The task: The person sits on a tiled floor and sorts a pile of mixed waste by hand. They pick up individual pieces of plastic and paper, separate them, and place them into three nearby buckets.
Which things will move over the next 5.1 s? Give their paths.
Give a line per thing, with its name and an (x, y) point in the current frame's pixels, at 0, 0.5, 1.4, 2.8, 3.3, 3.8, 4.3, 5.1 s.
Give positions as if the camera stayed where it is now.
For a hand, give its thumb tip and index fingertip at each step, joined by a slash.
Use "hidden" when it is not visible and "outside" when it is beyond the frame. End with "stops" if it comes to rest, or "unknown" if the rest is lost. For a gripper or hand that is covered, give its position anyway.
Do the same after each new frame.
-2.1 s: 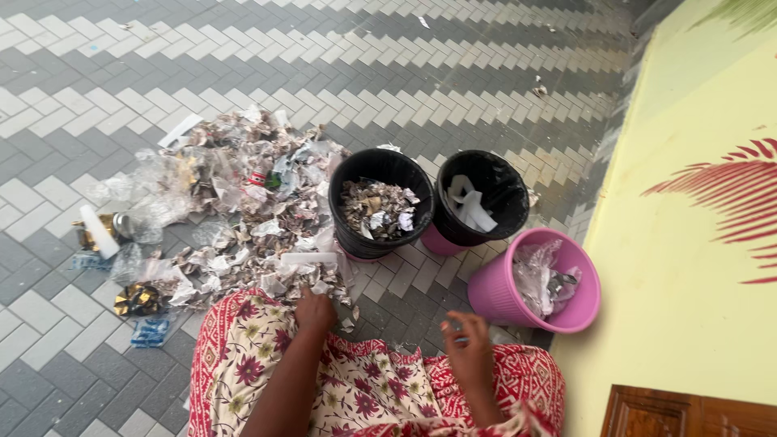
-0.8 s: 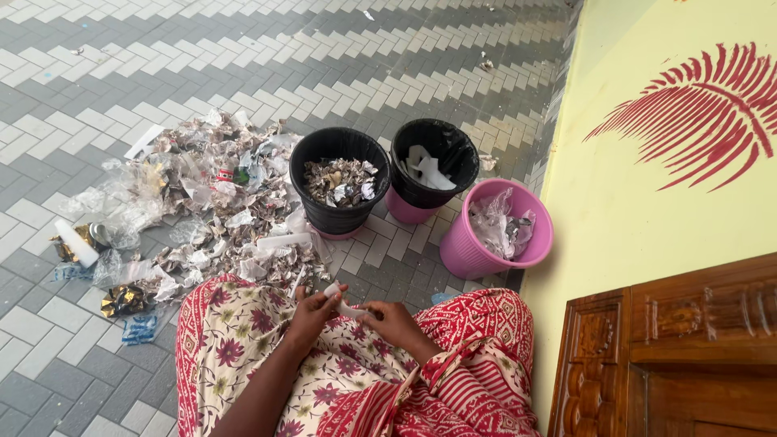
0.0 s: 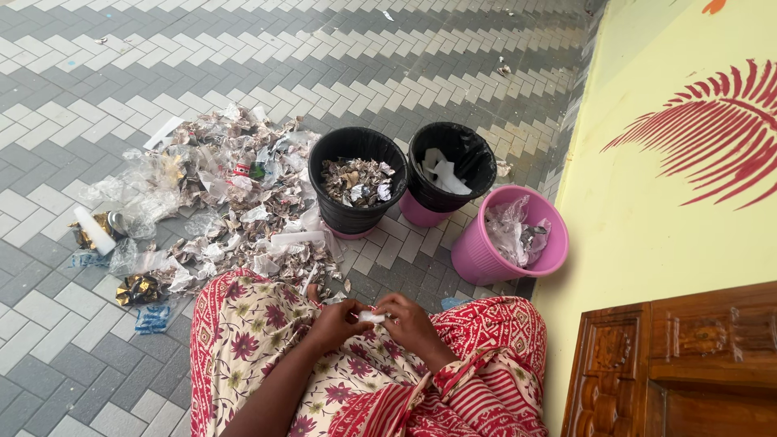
white foam strip: (371, 317) (375, 296) hidden hidden hidden hidden hidden hidden
small clear plastic scrap: hidden hidden (264, 242) (362, 287) (362, 296) (353, 305) (432, 256) (516, 254)
left hand: (370, 325)/(367, 313) (370, 316)/(369, 294) (279, 251)/(277, 240) (359, 307)/(356, 301) (344, 302)/(342, 296) (346, 306)/(344, 295) (347, 304)/(350, 300) (349, 311)/(350, 307)
right hand: (382, 321)/(376, 316) (387, 299)/(386, 292) (358, 271)/(357, 262) (363, 300)/(362, 295) (369, 300)/(368, 292) (353, 313)/(349, 294) (435, 260)/(432, 257) (516, 260)/(515, 252)

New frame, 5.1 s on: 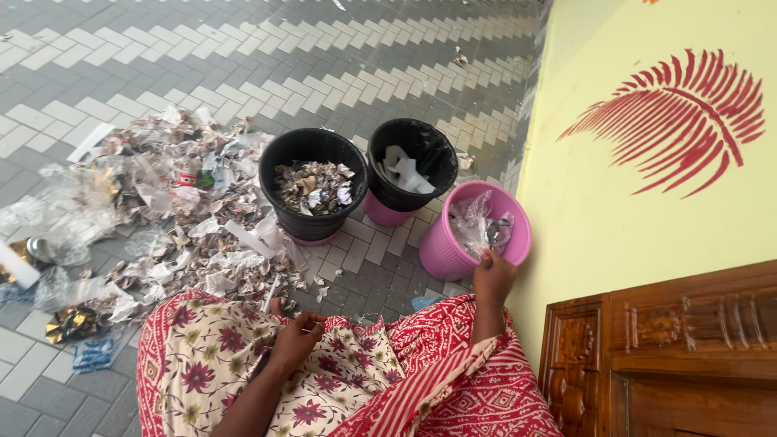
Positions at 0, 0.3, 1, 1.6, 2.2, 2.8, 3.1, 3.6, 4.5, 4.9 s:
wide white foam strip: (249, 239) (249, 239) (249, 239) (260, 255) (325, 335) (337, 340) (328, 321) (433, 193) (404, 182) (404, 182)
translucent plastic bag: (279, 240) (279, 240) (279, 240) (292, 270) (289, 263) stops
left hand: (322, 326)/(323, 321) (324, 324)/(324, 319) (267, 276)/(262, 276) (275, 270)/(270, 274) (329, 328)/(327, 305) (337, 340)/(334, 327) (319, 317)/(316, 314) (316, 313)/(316, 313) (292, 309)/(283, 309) (303, 290)/(300, 275)
right hand: (488, 257)/(486, 249) (473, 254)/(473, 248) (474, 255)/(483, 252) (474, 254)/(480, 253) (358, 337)/(374, 286) (328, 350)/(336, 339) (330, 331)/(332, 316) (434, 202)/(447, 195) (375, 315)/(376, 303) (351, 320)/(355, 292)

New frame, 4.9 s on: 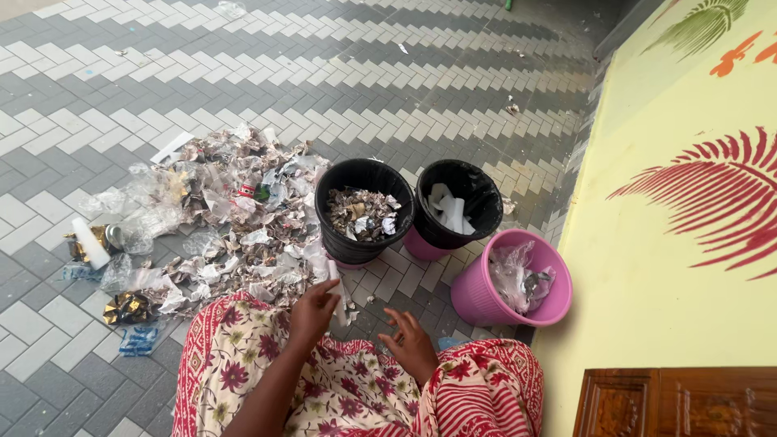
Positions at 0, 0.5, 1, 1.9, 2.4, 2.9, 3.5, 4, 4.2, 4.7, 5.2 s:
short white foam strip: (333, 274) (363, 339) (362, 334) (454, 213) hidden hidden hidden hidden hidden hidden hidden
thin white foam strip: hidden hidden hidden hidden hidden hidden hidden (342, 285) (363, 314) (417, 276) (451, 216)
white foam strip: hidden hidden hidden hidden hidden hidden hidden (340, 290) (350, 311) (345, 328) (354, 326)
long white foam strip: hidden hidden hidden hidden hidden hidden hidden (318, 276) (346, 283) (347, 298) (347, 298)
left hand: (335, 302)/(334, 287) (359, 348)/(345, 306) (359, 337)/(363, 324) (345, 334)/(330, 325) (294, 271)/(267, 276) (294, 283)/(288, 294) (295, 283)/(281, 276) (339, 296)/(341, 285) (353, 315)/(360, 309) (331, 321)/(334, 307) (340, 323)/(341, 318)
right hand: (379, 340)/(386, 311) (355, 358)/(357, 329) (374, 341)/(368, 325) (467, 226)/(470, 209) (435, 331)/(435, 311) (408, 312)/(405, 296) (406, 315)/(402, 300) (390, 324)/(389, 305) (374, 338)/(377, 310) (430, 297)/(436, 276) (452, 245)/(478, 226)

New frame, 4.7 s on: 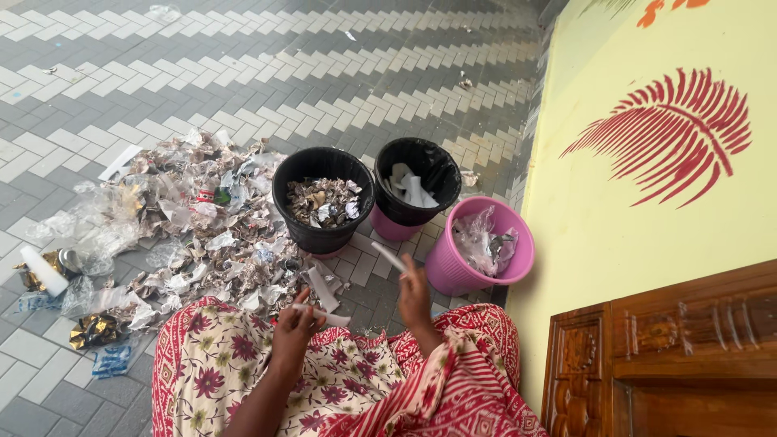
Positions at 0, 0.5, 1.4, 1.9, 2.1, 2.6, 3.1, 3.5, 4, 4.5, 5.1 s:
thin white foam strip: (388, 256) (415, 195) hidden hidden hidden hidden hidden hidden hidden hidden hidden
white foam strip: (323, 316) (333, 313) (445, 178) hidden hidden hidden hidden hidden hidden hidden hidden
long white foam strip: (323, 289) (323, 289) (323, 289) (323, 289) (323, 289) (323, 289) (323, 289) (323, 289) (325, 287) (351, 302) (433, 172)
narrow white foam strip: hidden hidden hidden (282, 275) (284, 262) (366, 311) (403, 243) (429, 175) hidden hidden hidden
left hand: (308, 311)/(310, 297) (318, 312)/(319, 307) (304, 305)/(300, 295) (291, 293)/(285, 280) (291, 285)/(282, 272) (358, 322)/(363, 316) (347, 320)/(351, 317) (328, 310)/(330, 297) (321, 287)/(320, 274) (331, 326)/(336, 311) (337, 341)/(336, 323)
right hand: (403, 275)/(406, 254) (419, 222)/(442, 201) (447, 196)/(471, 179) (416, 292)/(417, 275) (402, 286)/(400, 270) (374, 307)/(368, 302) (424, 256)/(424, 256) (455, 202)/(471, 195) (406, 271)/(409, 260) (368, 305)/(365, 299) (448, 201)/(465, 189)

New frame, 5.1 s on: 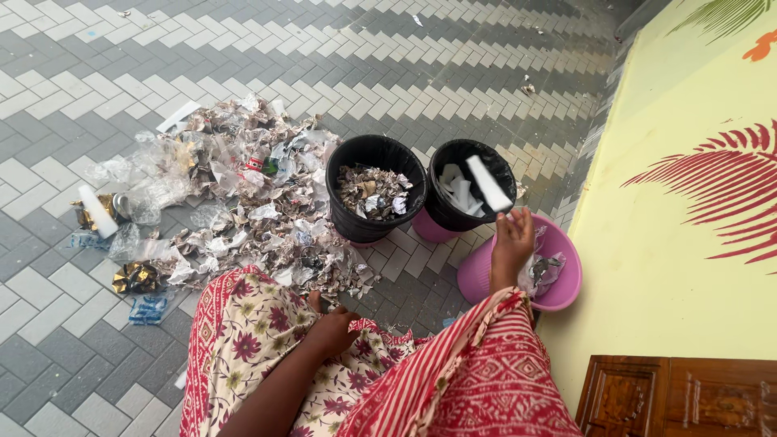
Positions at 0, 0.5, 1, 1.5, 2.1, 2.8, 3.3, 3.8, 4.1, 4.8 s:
long white foam strip: (488, 183) (449, 169) stops
translucent plastic bag: hidden hidden (352, 259) (367, 296) (376, 301) (391, 303) (379, 312) (373, 327) (374, 337) (366, 320)
left hand: (358, 335)/(358, 317) (345, 279)/(350, 249) (342, 266)/(335, 259) (348, 301)/(349, 290) (353, 301)/(359, 293) (368, 318)/(368, 311) (362, 328)/(355, 289) (359, 324)/(360, 315) (362, 326)/(367, 300) (360, 325)/(358, 312)
right hand: (500, 216)/(520, 207) (427, 310)/(430, 298) (392, 296)/(393, 282) (388, 302)/(384, 294) (400, 291)/(395, 284) (393, 307)/(398, 301) (371, 333)/(375, 312) (397, 307)/(370, 312) (371, 337)/(375, 318) (373, 324)/(373, 314)

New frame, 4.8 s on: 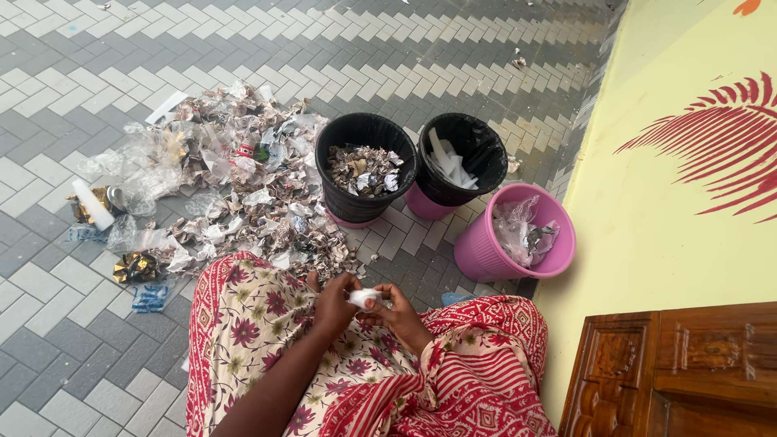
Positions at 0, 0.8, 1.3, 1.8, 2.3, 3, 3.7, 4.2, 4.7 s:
translucent plastic bag: (365, 299) (373, 296) (386, 272) (529, 232) (509, 227) stops
tiny translucent scrap: hidden hidden hidden hidden hidden hidden (367, 290) (426, 223) hidden
left hand: (360, 305)/(358, 292) (367, 301)/(359, 296) (358, 291)/(362, 281) (341, 286)/(338, 286) (363, 272)/(356, 252) (355, 251)/(353, 245) (361, 297)/(360, 294) (363, 297)/(360, 294) (328, 269)/(314, 260)
right hand: (371, 301)/(372, 292) (375, 303)/(379, 293) (384, 279)/(388, 269) (514, 242)/(534, 226) (475, 242)/(496, 228) (472, 244)/(495, 229) (369, 304)/(361, 283) (427, 232)/(427, 230) (469, 212)/(477, 207)

